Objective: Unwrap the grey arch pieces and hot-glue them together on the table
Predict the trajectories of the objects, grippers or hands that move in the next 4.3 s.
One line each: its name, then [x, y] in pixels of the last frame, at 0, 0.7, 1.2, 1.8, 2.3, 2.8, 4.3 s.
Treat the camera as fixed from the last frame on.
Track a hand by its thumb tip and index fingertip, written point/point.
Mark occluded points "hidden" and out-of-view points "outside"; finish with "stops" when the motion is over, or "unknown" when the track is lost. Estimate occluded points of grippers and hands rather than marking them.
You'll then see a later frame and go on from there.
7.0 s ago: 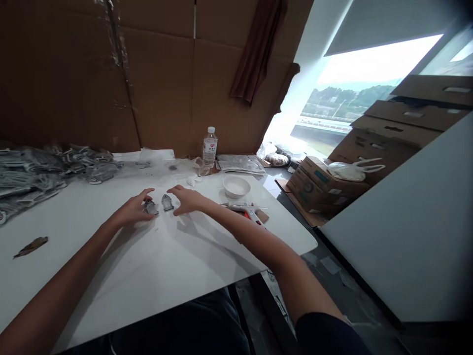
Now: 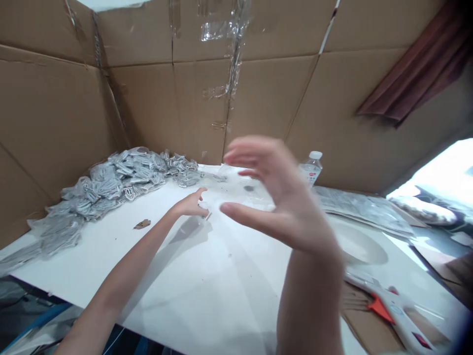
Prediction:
grey arch piece: hidden [202, 222] [197, 220] [202, 219] [213, 222] [216, 224] [215, 225]
narrow grey arch piece: hidden hidden [131, 192] [158, 188] [195, 218] [197, 222] [197, 226]
left hand: [207, 213]/[206, 188] [200, 207]/[197, 206] [148, 189]/[144, 187] [160, 189]/[160, 187] [192, 219]/[200, 213] [207, 218]/[200, 220] [204, 217]/[200, 219]
right hand: [225, 199]/[229, 144] [205, 213]/[202, 212] [200, 231]/[199, 219] [210, 217]/[206, 219] [220, 217]/[215, 215] [218, 220]/[217, 217] [226, 226]/[226, 224]

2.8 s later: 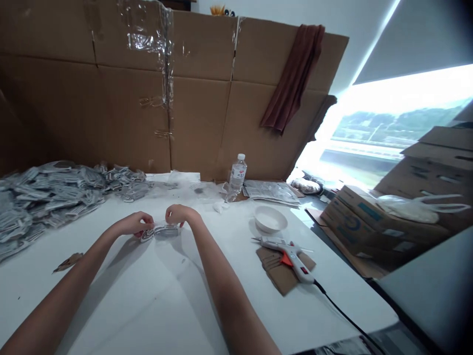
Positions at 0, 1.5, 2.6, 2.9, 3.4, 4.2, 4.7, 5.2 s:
clear plastic wrapper: [166, 228] [163, 225] [195, 173] [169, 178] hidden hidden hidden hidden
left hand: [157, 228]/[151, 231] [153, 227]/[149, 230] [54, 210]/[37, 209] [7, 220]/outside outside [118, 200]/[115, 189] [135, 206]/[135, 198] [146, 196]/[145, 193]
right hand: [169, 226]/[167, 223] [177, 230]/[176, 228] [186, 183]/[186, 184] [184, 183]/[185, 184] [181, 182]/[183, 183] [160, 191]/[159, 194] [167, 207]/[168, 210] [172, 223]/[173, 223]

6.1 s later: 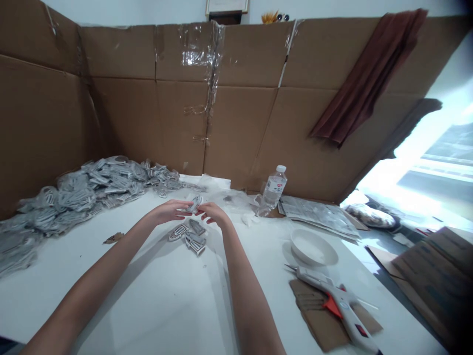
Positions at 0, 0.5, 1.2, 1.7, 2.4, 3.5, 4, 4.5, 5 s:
grey arch piece: [196, 204] [199, 222] [210, 226] stops
grey arch piece: hidden hidden hidden [156, 193] [171, 215] [181, 221] [186, 223] [195, 221] [195, 221]
left hand: [191, 207]/[195, 204] [186, 208]/[188, 208] [162, 196]/[159, 190] [164, 198]/[162, 191] [176, 219]/[176, 214] [184, 214]/[183, 208] [184, 208]/[183, 206] [185, 216]/[181, 217] [169, 199]/[166, 192]
right hand: [198, 207]/[196, 212] [204, 213]/[205, 217] [226, 200]/[224, 205] unknown

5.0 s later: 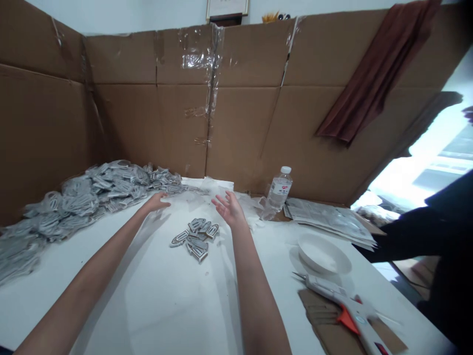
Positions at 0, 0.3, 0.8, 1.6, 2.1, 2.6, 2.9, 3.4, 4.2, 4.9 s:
grey arch piece: hidden [175, 188] [178, 183] [172, 216] [177, 227] [199, 225] [202, 227] [201, 228] [204, 226] [205, 230]
grey arch piece: hidden hidden hidden hidden hidden [173, 221] [173, 220] [172, 220] [172, 218] [168, 212]
left hand: [171, 203]/[168, 195] [175, 196]/[173, 183] [181, 191]/[178, 182] [170, 223]/[173, 213] [174, 225]/[176, 216] [174, 222]/[172, 216] [173, 221]/[170, 215] [173, 217]/[168, 215] [166, 220]/[168, 214] [166, 213]/[167, 204]
right hand: [226, 192]/[225, 192] [232, 194]/[231, 194] [236, 196]/[234, 196] [206, 199]/[204, 200] [181, 221]/[180, 217] [205, 213]/[203, 210] [206, 216]/[208, 207] [200, 224]/[202, 218] [210, 211]/[207, 212] unknown

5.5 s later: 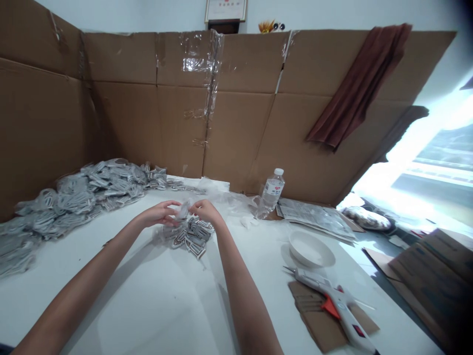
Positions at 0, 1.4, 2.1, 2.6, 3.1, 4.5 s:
grey arch piece: [184, 212] [189, 219] [188, 223] [188, 223] hidden hidden
grey arch piece: [171, 230] [171, 230] [171, 226] [172, 228] [172, 218] [174, 225]
clear plastic wrapper: [184, 209] [186, 210] [208, 190] hidden hidden hidden
left hand: [180, 214]/[181, 205] [182, 205]/[181, 203] [173, 221]/[176, 214] [173, 220]/[172, 221] [174, 210]/[168, 212] [155, 238]/[155, 234]
right hand: [189, 210]/[191, 215] [190, 208]/[192, 210] [213, 190]/[212, 192] [196, 199]/[193, 201] [179, 214]/[181, 220] [196, 199]/[192, 200]

